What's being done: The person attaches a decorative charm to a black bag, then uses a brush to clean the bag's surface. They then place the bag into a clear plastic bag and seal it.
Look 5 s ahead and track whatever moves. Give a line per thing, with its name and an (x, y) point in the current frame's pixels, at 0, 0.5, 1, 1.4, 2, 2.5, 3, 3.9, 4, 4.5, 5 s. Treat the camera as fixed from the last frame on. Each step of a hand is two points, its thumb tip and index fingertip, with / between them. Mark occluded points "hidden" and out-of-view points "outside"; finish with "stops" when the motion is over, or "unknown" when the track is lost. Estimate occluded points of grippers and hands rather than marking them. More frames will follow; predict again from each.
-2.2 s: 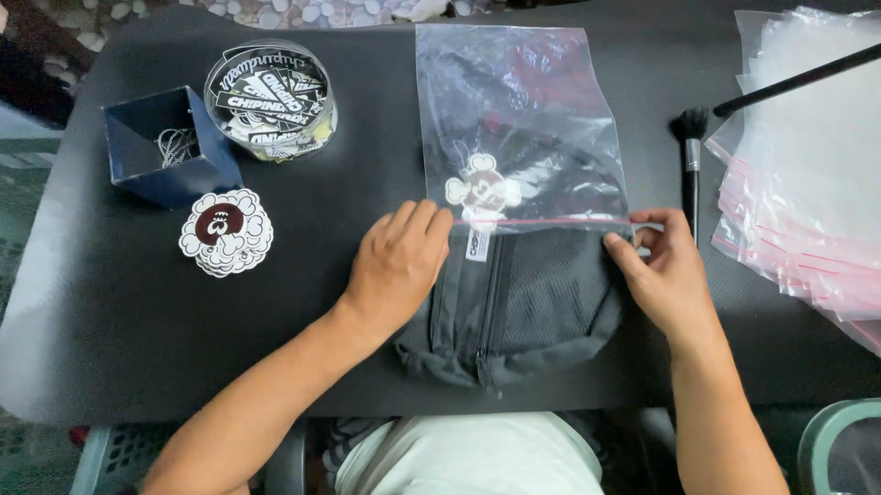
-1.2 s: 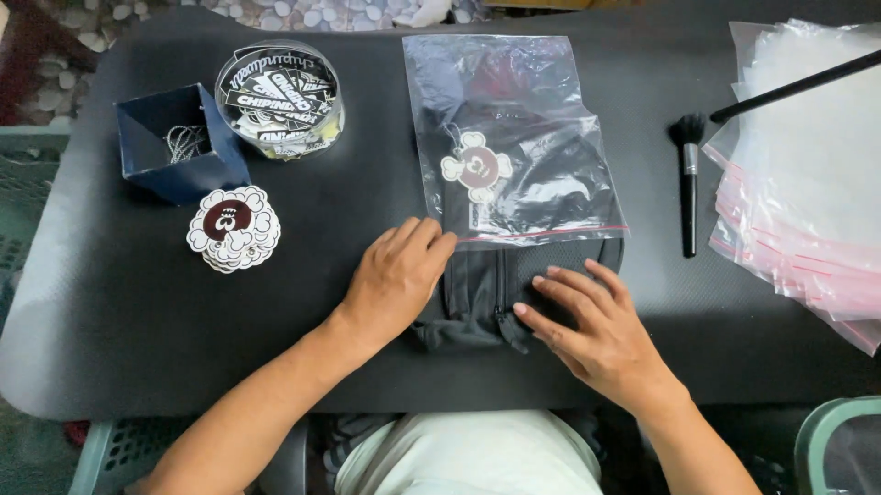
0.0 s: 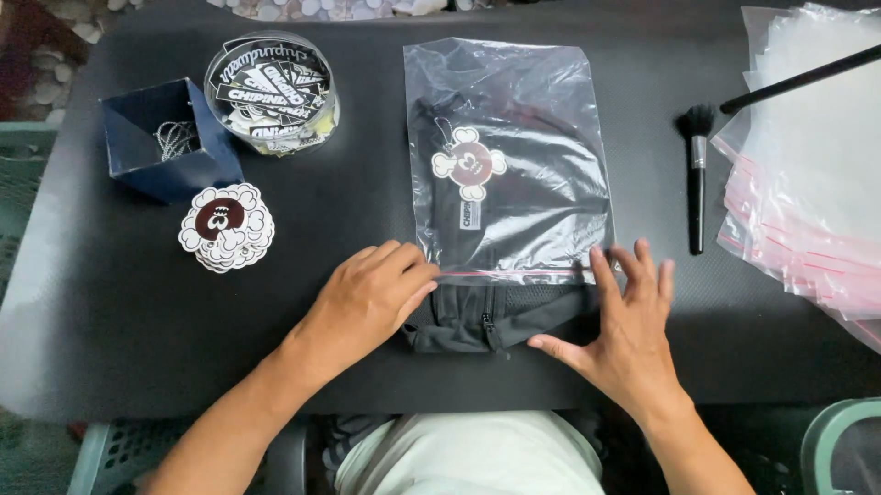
black fabric bag with skull tag: (509, 214) (507, 194) (506, 186) (511, 180) (501, 166) (505, 188) (492, 172) (487, 162) (487, 164) (486, 151) (474, 153)
clear plastic zip bag: (507, 162) (505, 156) (504, 153) (503, 146) (497, 144) (504, 165) (488, 155) (485, 151) (484, 153) (482, 146) (474, 150)
left hand: (427, 280)/(428, 279) (434, 273)/(433, 274) (435, 274)/(433, 278) (435, 279)/(438, 278) (431, 269)/(441, 262) (409, 285)/(426, 274) (418, 269)/(421, 263) (414, 259)/(415, 261) (415, 256)/(416, 260) (411, 266)/(414, 266) (410, 271)/(420, 246)
right hand: (536, 343)/(595, 249) (549, 298)/(609, 233) (520, 330)/(535, 286) (536, 288)/(537, 269) (522, 276)/(530, 262) (519, 309)/(509, 294) (516, 282)/(502, 260) (482, 309)/(450, 287) (485, 305)/(450, 287) (461, 273)/(435, 247) (494, 271)/(513, 232)

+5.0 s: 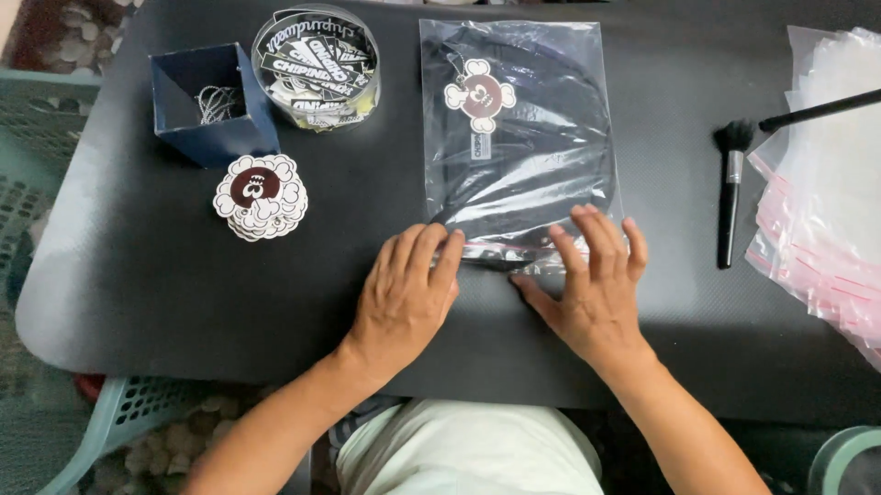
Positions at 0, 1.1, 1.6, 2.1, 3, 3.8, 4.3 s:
black fabric bag with skull tag: (518, 146) (526, 155) (525, 151) (519, 151) (529, 144) (532, 150) (526, 163)
clear plastic zip bag: (518, 143) (527, 157) (525, 154) (519, 154) (528, 150) (532, 156) (525, 166)
left hand: (442, 258)/(456, 234) (471, 262)/(468, 258) (487, 263)/(495, 260) (492, 260)/(491, 263) (492, 264)/(509, 244) (464, 246)/(481, 237) (447, 277)/(458, 268)
right hand: (521, 267)/(548, 229) (526, 266)/(527, 258) (519, 209)/(520, 178) (431, 98)/(451, 44) (529, 254)/(548, 197) (516, 267)/(504, 230) (609, 283)/(621, 248)

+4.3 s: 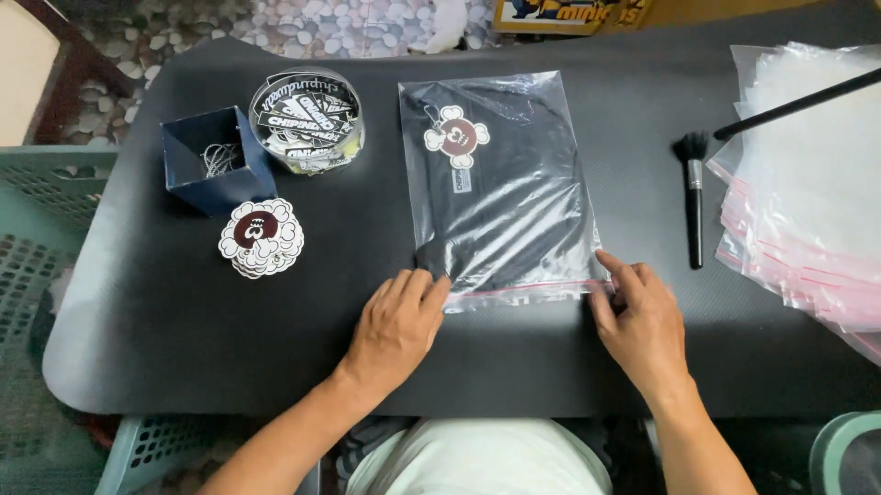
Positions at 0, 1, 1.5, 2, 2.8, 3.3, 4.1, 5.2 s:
black fabric bag with skull tag: (501, 187) (619, 183) (608, 213) (596, 247) (526, 254) (519, 261) (529, 265) (534, 242)
clear plastic zip bag: (501, 190) (619, 192) (609, 213) (597, 237) (526, 252) (523, 256) (531, 261) (537, 238)
left hand: (437, 296)/(446, 287) (571, 323)/(566, 283) (556, 151)/(483, 8) (519, 292)/(510, 275) (425, 127)/(400, 100) (550, 116)/(549, 118) (545, 126)/(541, 131) (566, 109)/(570, 91)
right hand: (593, 291)/(601, 258) (827, 122)/(838, 98) unknown

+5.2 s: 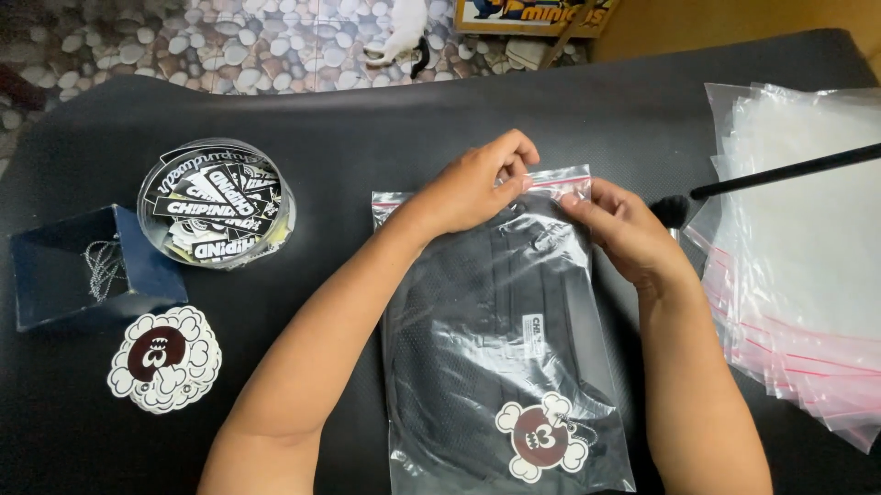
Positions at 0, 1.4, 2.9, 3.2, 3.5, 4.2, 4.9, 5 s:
left hand: (526, 186)/(530, 165) (524, 184)/(522, 188) (534, 183)/(532, 181) stops
right hand: (557, 193)/(554, 193) (570, 184)/(567, 184) (572, 177)/(570, 183) (574, 179)/(571, 183) (584, 176)/(569, 175) (552, 189)/(556, 184) (582, 177)/(572, 178) (580, 175)/(562, 176)

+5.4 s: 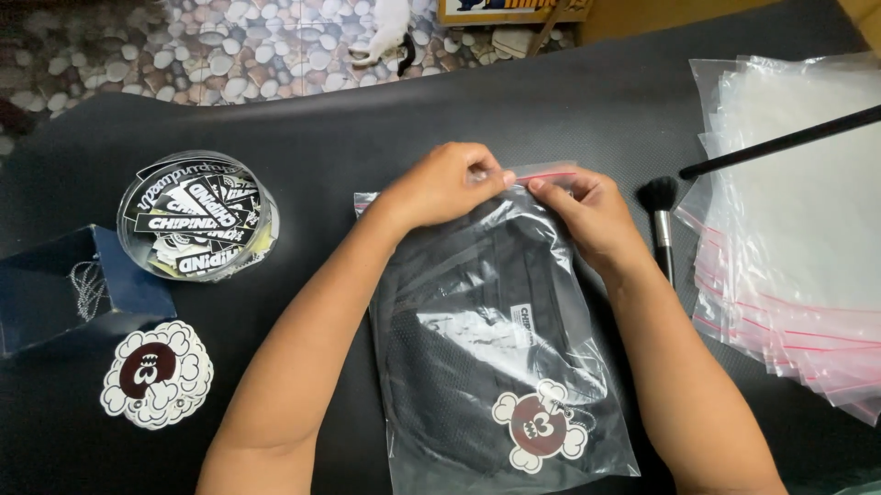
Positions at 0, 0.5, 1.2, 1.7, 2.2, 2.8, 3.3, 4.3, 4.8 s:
black fabric bag with skull tag: (493, 334) (483, 344) stops
clear plastic zip bag: (496, 330) (486, 341) (481, 348) (481, 346) stops
left hand: (505, 180)/(500, 180) (472, 193)/(463, 193) (472, 206)/(468, 186) (485, 226)/(483, 217) (488, 228)/(478, 229) (481, 225)/(479, 232) (480, 233)/(479, 227) (351, 202)/(373, 198) (356, 202)/(372, 194)
right hand: (523, 182)/(525, 179) (519, 213)/(526, 183) (515, 231)/(506, 224) (535, 196)/(534, 180) (521, 200)/(528, 186) (526, 192)/(527, 181) (506, 199)/(511, 185) (514, 198)/(512, 192) (534, 199)/(516, 193)

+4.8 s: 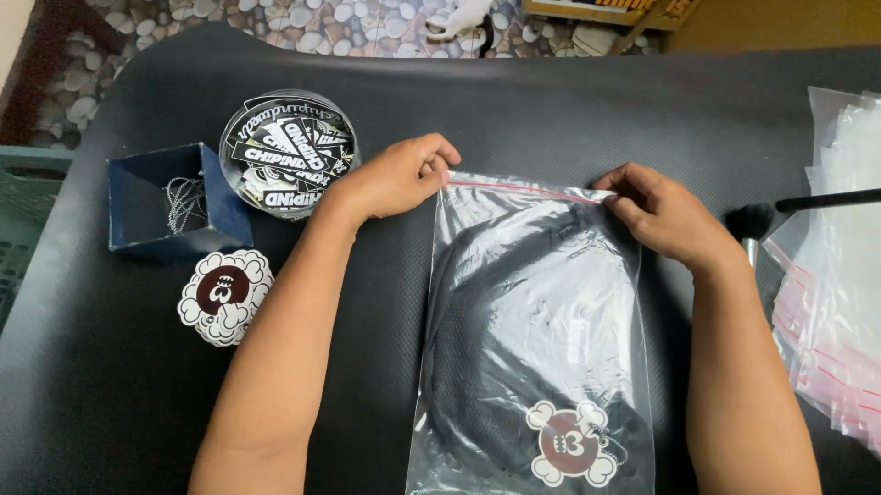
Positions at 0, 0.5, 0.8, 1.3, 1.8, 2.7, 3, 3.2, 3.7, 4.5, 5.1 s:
left hand: (440, 172)/(455, 167) (443, 177)/(454, 161) (442, 173)/(451, 161) (451, 176)/(454, 176) (447, 175)/(452, 183) (522, 172)/(509, 170) (513, 170)/(503, 181) (519, 167)/(509, 175) (522, 176)/(519, 185) (533, 179)/(522, 182) (545, 183)/(536, 193)
right hand: (618, 202)/(598, 193) (612, 200)/(601, 191) (613, 197)/(605, 185) (611, 197)/(602, 190) (612, 199)/(601, 192) (607, 200)/(600, 181) (604, 199)/(598, 184) (609, 195)/(602, 179) (611, 193)/(603, 179) (583, 186)/(574, 152) (590, 202)/(577, 172)

